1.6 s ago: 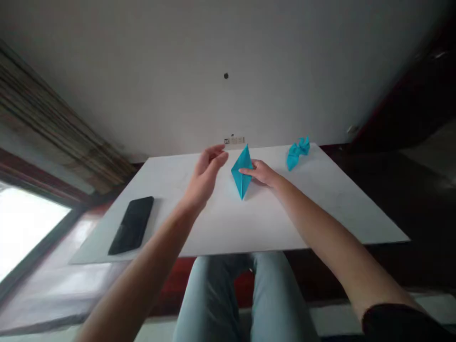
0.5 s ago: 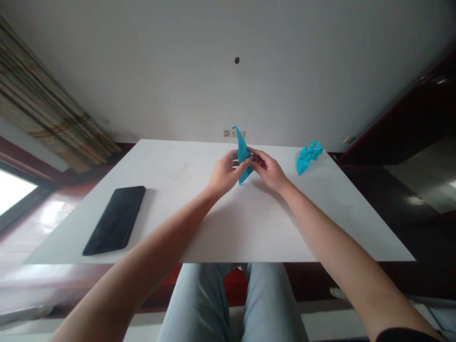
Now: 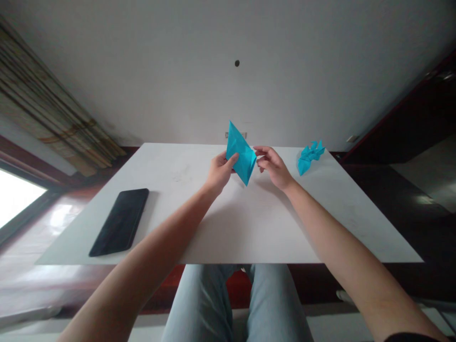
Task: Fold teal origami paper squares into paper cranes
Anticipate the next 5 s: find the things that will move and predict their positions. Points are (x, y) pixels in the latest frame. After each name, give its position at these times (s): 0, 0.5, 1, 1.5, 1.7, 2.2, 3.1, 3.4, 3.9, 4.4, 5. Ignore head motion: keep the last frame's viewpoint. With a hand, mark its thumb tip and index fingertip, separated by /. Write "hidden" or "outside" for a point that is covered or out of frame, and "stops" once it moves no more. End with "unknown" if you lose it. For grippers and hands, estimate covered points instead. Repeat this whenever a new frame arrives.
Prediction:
teal folded origami paper: (241, 155) (246, 165) (244, 177) (241, 181) (243, 182) (244, 180) (249, 175) (249, 174) (248, 174) (245, 177) (246, 178)
left hand: (241, 151)/(241, 154) (246, 161)/(243, 162) (242, 176)/(241, 173) (233, 188)/(237, 180) (231, 193)/(238, 177) (234, 189)/(238, 176) (238, 170)/(239, 165) (238, 170)/(245, 164) (247, 183)/(246, 162) (248, 190)/(240, 164) (245, 185)/(245, 154)
right hand: (256, 160)/(254, 149) (249, 164)/(251, 153) (246, 178)/(245, 175) (249, 191)/(256, 187) (252, 196)/(255, 188) (253, 188)/(250, 185) (253, 174)/(249, 170) (252, 171)/(250, 169) (257, 170)/(252, 160) (250, 173)/(248, 169) (249, 173)/(252, 164)

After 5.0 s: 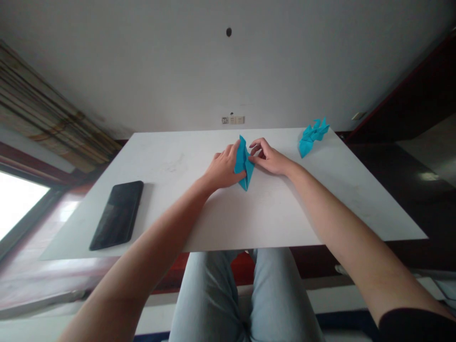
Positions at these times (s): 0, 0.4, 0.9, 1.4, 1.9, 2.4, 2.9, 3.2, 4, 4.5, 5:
left hand: (243, 171)/(242, 138) (244, 176)/(246, 139) (246, 177)/(255, 156) (248, 180)/(254, 149) (249, 170)/(253, 155) (252, 178)/(251, 162) (251, 184)/(248, 172) (248, 178)/(242, 179) (245, 181)/(238, 181) (245, 179)/(245, 156) (248, 178)/(240, 162)
right hand: (247, 158)/(250, 148) (246, 160)/(248, 156) (256, 142)/(256, 160) (255, 161)/(251, 157) (249, 166)/(252, 160) (249, 166)/(248, 158) (248, 156)/(258, 157) (250, 167)/(250, 159) (253, 167)/(256, 165) (248, 157)/(253, 145) (248, 152)/(254, 153)

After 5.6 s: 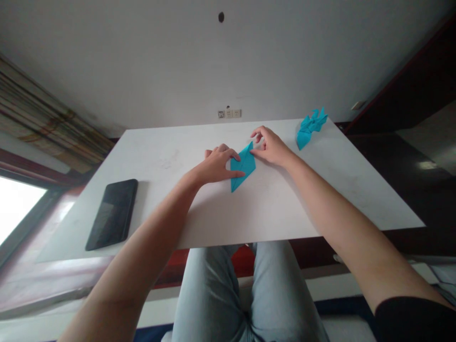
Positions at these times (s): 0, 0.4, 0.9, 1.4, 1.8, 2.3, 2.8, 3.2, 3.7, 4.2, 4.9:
teal folded origami paper: (242, 166) (244, 167) (245, 163) (245, 157) (245, 161) (243, 161) (244, 161) (244, 161) (246, 160) (245, 162) (244, 167)
left hand: (244, 174)/(240, 161) (247, 176)/(240, 157) (242, 170)/(235, 158) (242, 169)/(235, 152) (236, 164)/(237, 158) (243, 174)/(239, 159) (245, 189)/(242, 156) (239, 168)/(238, 155) (239, 159)/(232, 154) (238, 158)/(232, 158) (251, 178)/(242, 160)
right hand: (251, 152)/(250, 140) (249, 168)/(244, 154) (246, 164)/(249, 144) (249, 164)/(254, 154) (254, 164)/(252, 160) (248, 168)/(249, 155) (247, 170)/(243, 156) (247, 167)/(241, 158) (247, 156)/(252, 151) (243, 159)/(250, 150) (253, 164)/(244, 160)

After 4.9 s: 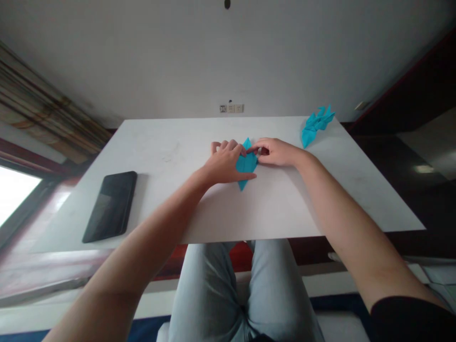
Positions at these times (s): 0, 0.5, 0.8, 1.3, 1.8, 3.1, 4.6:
teal folded origami paper: (247, 163) (240, 157) (241, 156) (247, 158) (247, 161) (249, 162) (248, 146)
left hand: (253, 175)/(245, 156) (240, 156)/(240, 154) (239, 159)/(233, 144) (246, 161)/(247, 154) (245, 162)/(246, 157) (246, 165)/(247, 166) (238, 150)/(241, 139)
right hand: (256, 161)/(246, 157) (245, 157)/(248, 158) (248, 159)/(247, 152) (249, 159)/(247, 151) (247, 155)/(249, 156) (250, 165)/(252, 161) (247, 152)/(252, 147)

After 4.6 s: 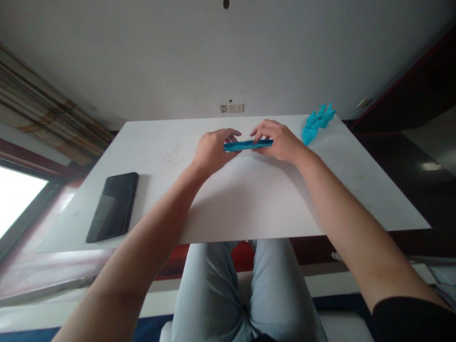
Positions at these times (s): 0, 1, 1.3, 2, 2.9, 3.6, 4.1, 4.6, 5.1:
teal folded origami paper: (248, 145) (249, 153) (249, 154) (249, 151) (246, 158) (247, 156) (249, 155) (252, 154) (249, 153)
left hand: (238, 150)/(241, 138) (247, 162)/(246, 161) (248, 164)/(247, 161) (246, 157)/(246, 152) (244, 156)/(244, 154) (248, 155)/(244, 154) (246, 155)/(245, 155) (245, 162)/(247, 161) (249, 159)/(243, 148)
right hand: (247, 151)/(252, 146) (251, 164)/(252, 160) (251, 166)/(251, 160) (249, 157)/(247, 149) (248, 156)/(246, 143) (244, 157)/(248, 150) (246, 155)/(250, 152) (250, 160)/(255, 158) (248, 159)/(251, 151)

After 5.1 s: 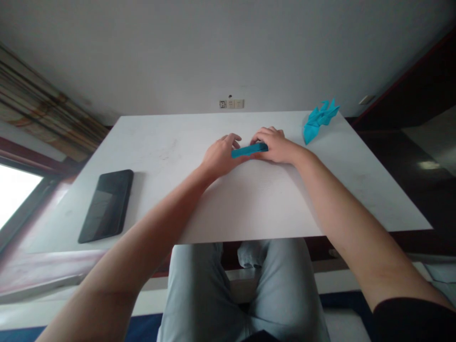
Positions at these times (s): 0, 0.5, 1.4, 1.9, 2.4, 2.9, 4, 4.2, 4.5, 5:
teal folded origami paper: (249, 150) (248, 152) (251, 128) (248, 132) (244, 134) (249, 135) (246, 132) (244, 129) stops
left hand: (248, 157)/(243, 145) (245, 157)/(241, 154) (246, 128)/(247, 130) (248, 130)/(238, 124) (241, 125)/(238, 127) (244, 132)/(243, 124) (248, 130)/(239, 134) (242, 122)/(234, 130) (242, 123)/(234, 122) (239, 121)/(230, 129)
right hand: (248, 157)/(251, 149) (247, 158)/(250, 153) (248, 128)/(248, 127) (244, 136)/(243, 130) (247, 129)/(247, 126) (251, 128)/(248, 124) (245, 130)/(249, 130) (242, 134)/(246, 131) (246, 132)/(250, 134) (256, 117)/(257, 125)

